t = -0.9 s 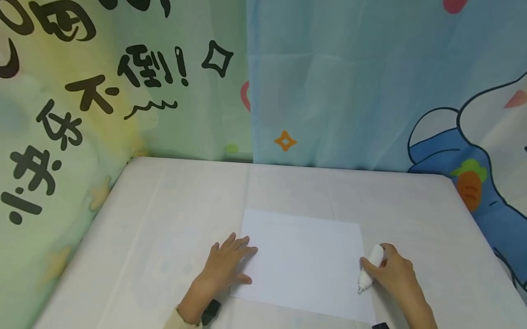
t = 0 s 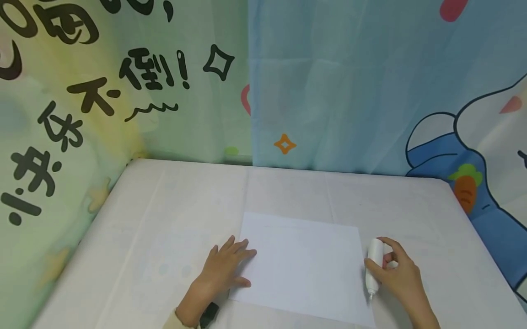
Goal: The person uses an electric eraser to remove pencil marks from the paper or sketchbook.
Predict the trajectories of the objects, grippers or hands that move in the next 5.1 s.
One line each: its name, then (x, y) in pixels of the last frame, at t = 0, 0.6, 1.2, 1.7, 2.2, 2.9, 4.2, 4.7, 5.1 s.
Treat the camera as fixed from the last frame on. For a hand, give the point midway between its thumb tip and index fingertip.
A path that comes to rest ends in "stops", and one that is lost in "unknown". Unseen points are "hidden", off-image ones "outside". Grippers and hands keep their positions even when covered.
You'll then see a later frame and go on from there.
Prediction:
white electric eraser: (374, 265) (371, 263) (376, 265) (368, 259) (360, 254) (360, 239) (347, 218) (334, 214) (330, 213)
right hand: (382, 243) (380, 242) (382, 243) (378, 240) (368, 237) (363, 234) (349, 218) (337, 214) (334, 212)

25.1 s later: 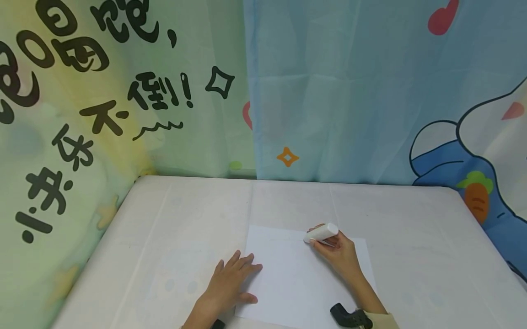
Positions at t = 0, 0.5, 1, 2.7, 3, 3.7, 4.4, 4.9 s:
white electric eraser: (322, 232) (322, 233) (325, 232) (323, 233) (323, 233) (324, 232) (326, 231) (332, 227)

